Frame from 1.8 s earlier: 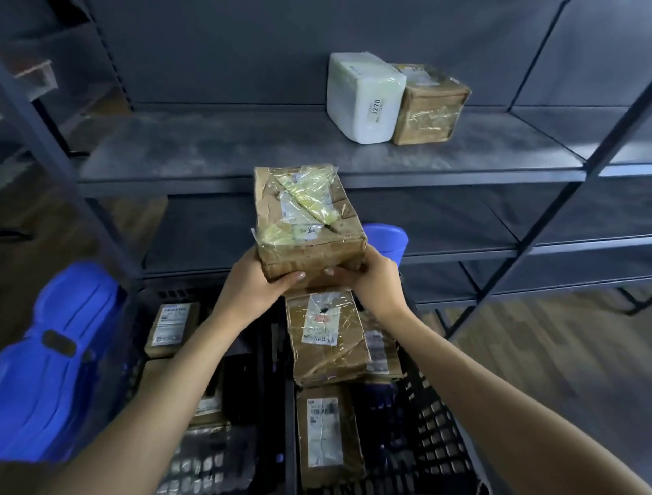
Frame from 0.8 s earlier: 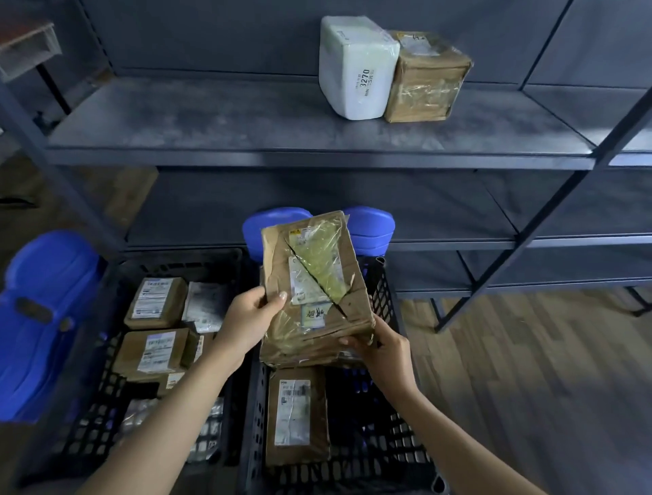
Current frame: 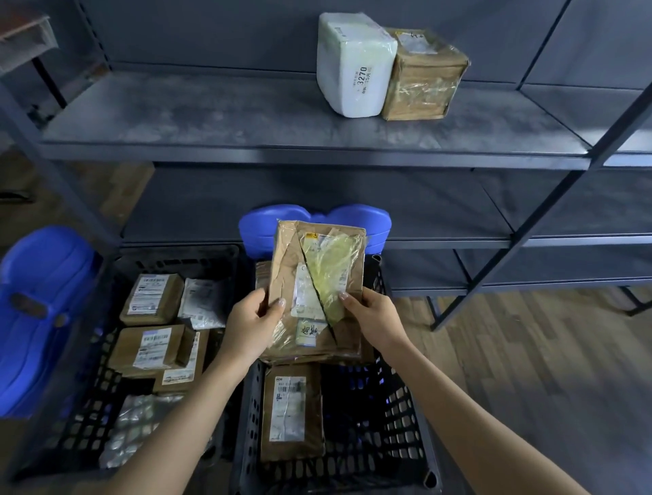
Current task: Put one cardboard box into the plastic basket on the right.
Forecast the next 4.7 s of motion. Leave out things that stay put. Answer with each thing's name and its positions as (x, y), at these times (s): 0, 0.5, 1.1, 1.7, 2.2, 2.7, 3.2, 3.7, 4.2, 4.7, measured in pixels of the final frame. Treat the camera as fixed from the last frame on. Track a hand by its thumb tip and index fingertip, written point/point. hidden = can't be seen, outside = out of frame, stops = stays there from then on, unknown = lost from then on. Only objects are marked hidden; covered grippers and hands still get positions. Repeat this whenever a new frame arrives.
cardboard box with yellow tape: (316, 290) (322, 294) (342, 318) (371, 379) (380, 400) (367, 419) (361, 412) (353, 410) stops
left hand: (283, 300)/(289, 296) (290, 306)/(282, 325) (314, 338)/(303, 362) (342, 398)/(328, 422) (354, 421)/(353, 416) (342, 442)/(335, 460) (339, 431)/(339, 443) (334, 430)/(334, 427) (340, 424)/(335, 420) (340, 423)/(329, 417)
right hand: (340, 293)/(337, 296) (346, 299)/(340, 304) (368, 325)/(364, 332) (397, 391)/(391, 394) (409, 410)/(403, 416) (393, 424)/(389, 427) (386, 419)/(386, 422) (380, 421)/(377, 413) (374, 413)/(379, 419) (375, 413)/(376, 414)

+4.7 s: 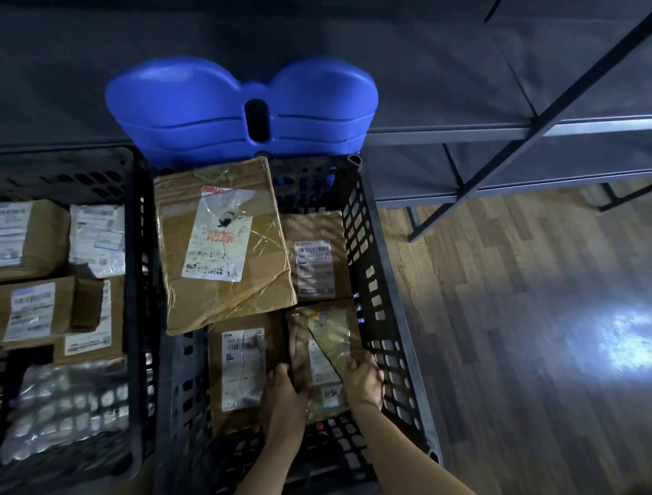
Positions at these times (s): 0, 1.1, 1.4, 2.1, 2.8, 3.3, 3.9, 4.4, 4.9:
cardboard box with yellow tape: (325, 357) (331, 369) stops
left hand: (312, 379)/(298, 374) (324, 355)/(310, 322) (334, 284)/(306, 225) outside outside outside outside outside outside
right hand: (355, 359)/(356, 357) (341, 329)/(358, 308) (371, 285)/(390, 268) outside outside outside outside outside outside

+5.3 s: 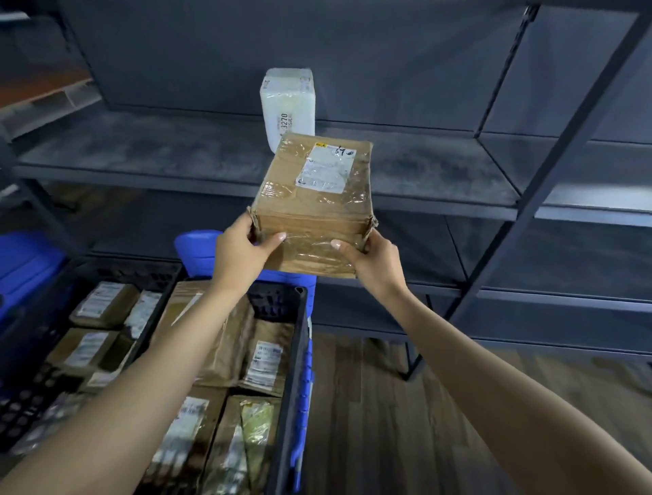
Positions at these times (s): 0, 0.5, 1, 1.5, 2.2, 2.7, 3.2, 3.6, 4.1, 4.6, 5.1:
cardboard box marked 69: (315, 204) (252, 258) (191, 307) (182, 332) (189, 349) (196, 365) (208, 375) (225, 416) (228, 453) (182, 452) (188, 431)
left hand: (283, 233)/(271, 225) (209, 300)/(199, 291) (113, 364)/(112, 338) (107, 329)/(105, 327) (119, 349)/(115, 339) (125, 365)/(133, 342) (133, 371)/(142, 356) (143, 405)/(151, 379) (135, 445)/(143, 412) (94, 433)/(102, 407) (103, 411)/(109, 410)
right hand: (334, 238)/(343, 233) (262, 307)/(270, 301) (173, 370)/(196, 352) (174, 406)/(206, 368) (185, 368)/(183, 362) (188, 387)/(190, 375) (195, 394)/(191, 389) (209, 444)/(204, 445) (211, 478)/(204, 476) (163, 456)/(168, 467) (172, 429)/(170, 443)

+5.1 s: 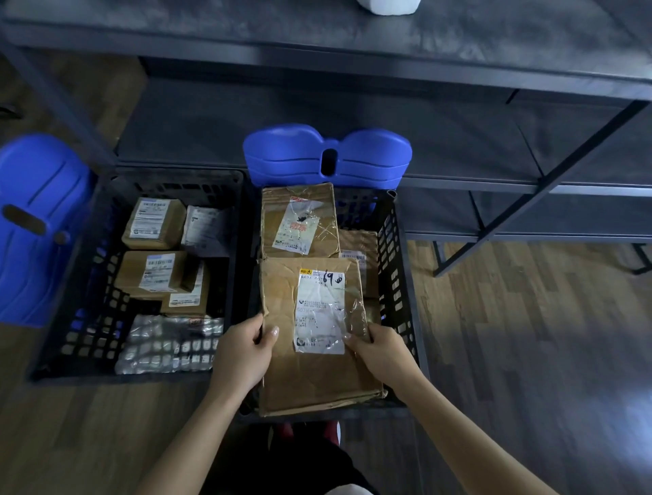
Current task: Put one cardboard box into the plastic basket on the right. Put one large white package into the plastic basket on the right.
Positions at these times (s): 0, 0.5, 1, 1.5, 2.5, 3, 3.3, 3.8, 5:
cardboard box marked 69: (318, 335) (319, 334) (305, 343) (304, 356) (302, 345) stops
large white foam package: (389, 6) (389, 6) (389, 6) (389, 6) (389, 6) (389, 6) (389, 6) (389, 6) outside
left hand: (274, 326)/(277, 324) (275, 320)/(266, 304) (266, 333)/(257, 314) (267, 342)/(259, 325) (287, 350)/(261, 318) (292, 310)/(270, 271) (287, 199)/(263, 157) (362, 24)/outside outside
right hand: (346, 335)/(350, 346) (350, 328)/(358, 343) (333, 344)/(339, 353) (329, 352)/(330, 353) (326, 350)/(328, 350) (332, 279)/(353, 254) (355, 185)/(388, 165) (418, 30)/(451, 17) outside

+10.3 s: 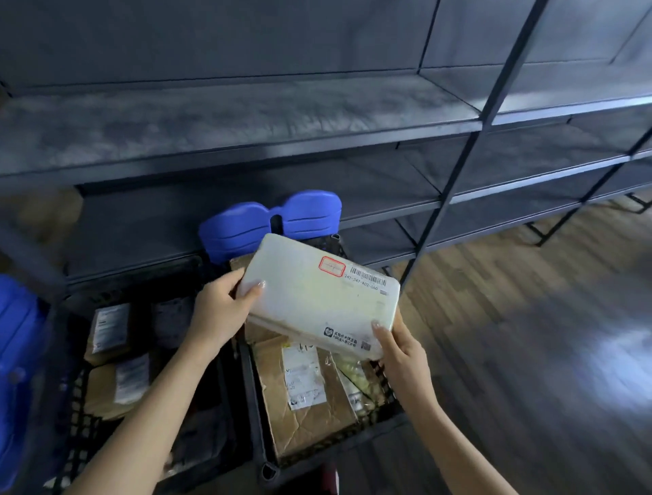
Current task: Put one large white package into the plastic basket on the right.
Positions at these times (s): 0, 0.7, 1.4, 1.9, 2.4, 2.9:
large white foam package: (319, 296) (349, 254) (336, 270) (336, 282) stops
left hand: (261, 284)/(263, 270) (320, 221)/(326, 211) (315, 238)/(324, 221) (317, 254)/(323, 247) (318, 261)/(315, 258) (316, 261)/(316, 242)
right hand: (375, 325)/(371, 305) (370, 296)/(391, 287) (339, 307)/(368, 311) (341, 315)/(361, 313) (339, 314)/(352, 311) (340, 313)/(369, 309)

